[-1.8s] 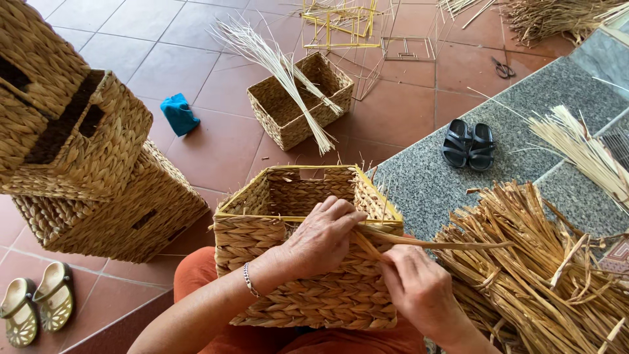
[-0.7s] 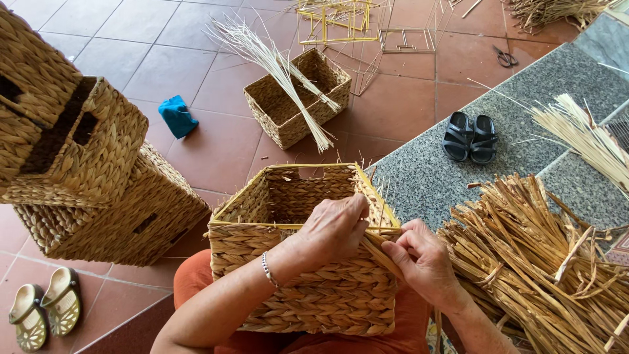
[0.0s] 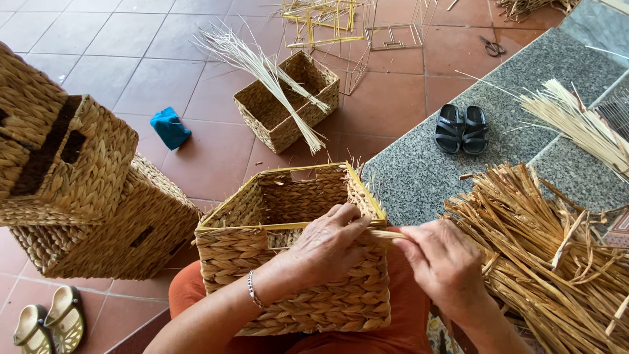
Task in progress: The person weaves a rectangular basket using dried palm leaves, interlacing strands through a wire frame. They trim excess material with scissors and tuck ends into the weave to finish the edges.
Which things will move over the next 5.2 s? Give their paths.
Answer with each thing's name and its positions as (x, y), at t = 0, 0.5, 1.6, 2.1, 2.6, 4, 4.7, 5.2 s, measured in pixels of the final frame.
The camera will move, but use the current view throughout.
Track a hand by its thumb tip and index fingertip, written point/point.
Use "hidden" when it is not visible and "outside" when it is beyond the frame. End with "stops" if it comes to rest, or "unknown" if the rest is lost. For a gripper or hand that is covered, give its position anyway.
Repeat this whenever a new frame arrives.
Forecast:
long dried palm leaf strand: (388, 235) (381, 232) (406, 253) (449, 189) (381, 211) (361, 199) (356, 224) (339, 236)
shorter dried palm leaf strand: (389, 266) (410, 280) (402, 260) (404, 297) (382, 298) hidden hidden hidden
left hand: (358, 250)/(367, 222) (363, 235)/(362, 222) (365, 223)/(360, 224) (363, 234)/(363, 231) (367, 230)/(385, 206) (369, 224)/(374, 225) (364, 233)/(368, 228) (370, 225)/(370, 219)
right hand: (392, 245)/(399, 232) (382, 229)/(397, 234) (442, 309)/(443, 299) (460, 271)/(458, 263) (370, 255)/(371, 241) (391, 235)/(384, 224) (380, 232)/(379, 227) (386, 228)/(383, 224)

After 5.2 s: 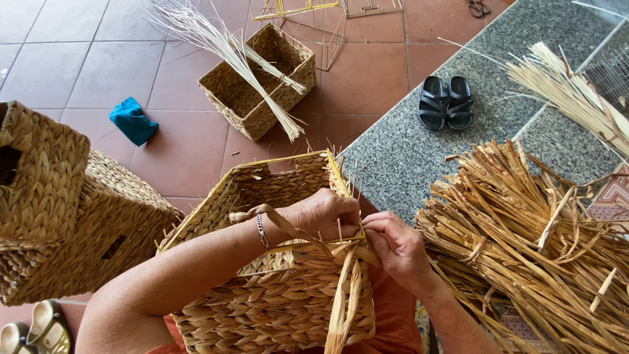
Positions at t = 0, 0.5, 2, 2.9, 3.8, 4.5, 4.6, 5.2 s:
rectangular woven basket with yellow wire rim: (270, 254) (269, 260) (266, 261) (271, 260) (303, 228) (272, 224) (271, 219) (253, 255)
large black-handled scissors: hidden hidden outside outside outside outside outside (523, 350)
long dried palm leaf strand: (319, 244) (314, 243) (460, 230) (432, 233) (408, 175) (383, 284) (367, 306) (368, 333)
shorter dried palm leaf strand: hidden hidden (418, 272) (407, 258) (383, 197) (314, 299) (293, 300) (330, 350)
left hand: (353, 229)/(353, 223) (359, 233)/(358, 223) (328, 245)/(326, 238) (335, 236)/(321, 234) (301, 191)/(295, 195) (296, 222)/(288, 197) (291, 223)/(290, 190) (311, 283)/(266, 251)
right hand: (369, 233)/(366, 229) (369, 240)/(369, 239) (561, 227)/(560, 224) (447, 267)/(440, 267) outside outside outside (474, 323)/(495, 318)

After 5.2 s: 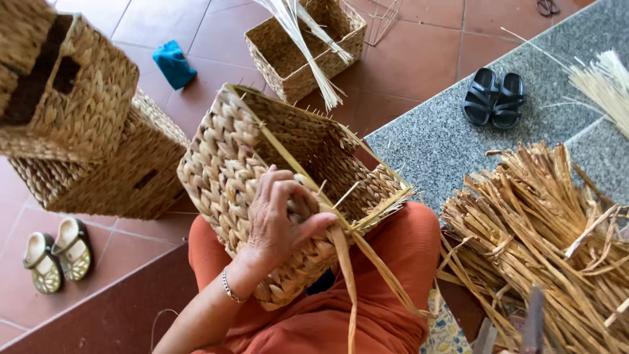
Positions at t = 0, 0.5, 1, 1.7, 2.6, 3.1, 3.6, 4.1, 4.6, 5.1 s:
rectangular woven basket with yellow wire rim: (290, 192) (261, 195) (254, 195) hidden (258, 194) (253, 150) (256, 137) (270, 147) (296, 158) (308, 137)
large black-handled scissors: (532, 329) (380, 292) (329, 271) (345, 267) (350, 256) (422, 186) (379, 176) (368, 186) (357, 180) (347, 146)
long dried palm leaf strand: (391, 280) (378, 286) (370, 288) hidden (379, 294) (324, 235) (263, 169) (240, 129) (251, 120) (289, 106)
shorter dried palm leaf strand: (351, 290) (360, 300) (362, 291) hidden (364, 292) (251, 220) (150, 111) (156, 29) (227, 48) (256, 24)
left hand: (340, 229)/(303, 190) (331, 282)/(320, 225) (333, 282)/(322, 224) unknown
right hand: (473, 314)/(493, 315) (438, 292)/(421, 243) (393, 270)/(393, 223) (390, 260)/(401, 225) (383, 252)/(392, 221) (417, 194)/(419, 190) (389, 180)/(374, 181) (397, 226)/(388, 216) (385, 244)/(379, 227) (368, 217)/(387, 189)

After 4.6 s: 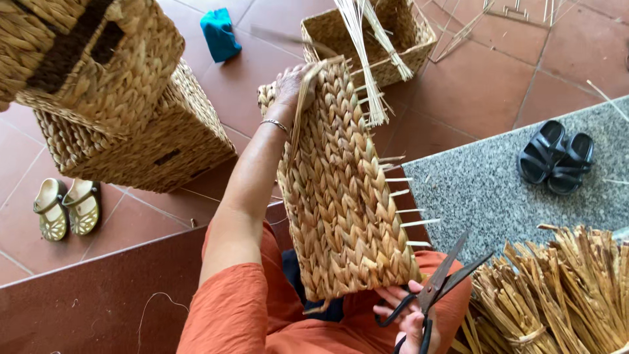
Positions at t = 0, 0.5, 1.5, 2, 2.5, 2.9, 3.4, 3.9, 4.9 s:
rectangular woven basket with yellow wire rim: (339, 182) (360, 171) (359, 173) (358, 175) (359, 173) (361, 172) (357, 176) (355, 175) (358, 163)
large black-handled scissors: (429, 295) (425, 259) (436, 271) (435, 272) (427, 265) (432, 267) (428, 245) (405, 209) (500, 278)
long dried palm leaf strand: (298, 123) (348, 132) (294, 105) (301, 103) (304, 102) (302, 99) (297, 105) (298, 105) (301, 96)
shorter dried palm leaf strand: (290, 39) (334, 30) hidden hidden hidden hidden hidden hidden hidden
left hand: (314, 81)/(316, 69) (332, 124)/(352, 131) (373, 200)/(387, 188) (381, 204)/(391, 198) (387, 207)/(392, 201) (332, 142)/(335, 138) (361, 160)/(368, 156) (368, 160)/(370, 157) (362, 283)/(382, 242)
right hand: (418, 312)/(413, 282) (406, 275)/(436, 251) (424, 299)/(451, 268) (425, 301)/(454, 271) (424, 291)/(443, 259) (424, 296)/(447, 264) (419, 275)/(444, 239) (399, 237)/(420, 205) (511, 305)/(491, 267)

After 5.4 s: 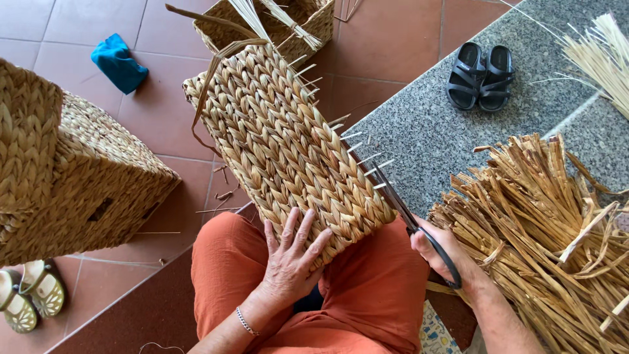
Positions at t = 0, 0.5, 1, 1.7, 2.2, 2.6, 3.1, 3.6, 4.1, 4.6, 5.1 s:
large black-handled scissors: (407, 216) (401, 214) (402, 209) (390, 200) (387, 193) (386, 185) (376, 173) (368, 158) (354, 136) (342, 121) (340, 118)
right hand: (417, 238)/(406, 212) (404, 228)/(400, 207) (402, 229)/(402, 204) (388, 211)/(391, 197) (389, 210)/(387, 184) (384, 196)/(385, 191) (381, 180)/(374, 167) (365, 167)/(367, 167) (357, 141)/(359, 138) (341, 119)/(346, 136) (339, 124)/(350, 139)

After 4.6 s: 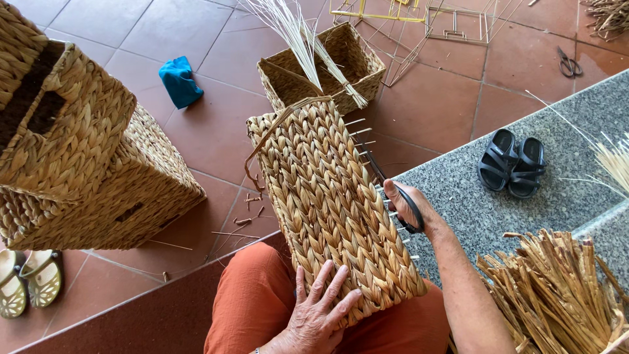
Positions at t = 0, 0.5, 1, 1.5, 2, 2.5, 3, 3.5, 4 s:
rectangular woven basket with yellow wire rim: (332, 208) (333, 209) (335, 212) (334, 214) (332, 215) (310, 194) (303, 197) stops
large black-handled scissors: (385, 182) (384, 179) (379, 170) (375, 164) (368, 155) (420, 167) (396, 248) (371, 232) (389, 222)
long dried palm leaf strand: (261, 141) (261, 142) (262, 142) (260, 145) (259, 145) (243, 112) (246, 107) stops
shorter dried palm leaf strand: (293, 77) (292, 75) (292, 75) (290, 78) (291, 79) (264, 66) (267, 83) (262, 85) (262, 87)
left hand: (338, 329)/(359, 292) (340, 326)/(358, 293) (347, 318)/(358, 297) (350, 318)/(357, 295) (349, 317)/(357, 296) (312, 298)/(313, 259) (270, 232)/(273, 191) (268, 231)/(270, 191) (267, 226)/(270, 186)
right hand: (388, 183)/(384, 195) (384, 185)/(389, 200) (380, 174)/(377, 182) (373, 168)/(376, 181) (369, 158)/(371, 173) (426, 177)/(410, 168) (405, 271)/(393, 236) (371, 249)/(368, 219) (379, 238)/(382, 219)

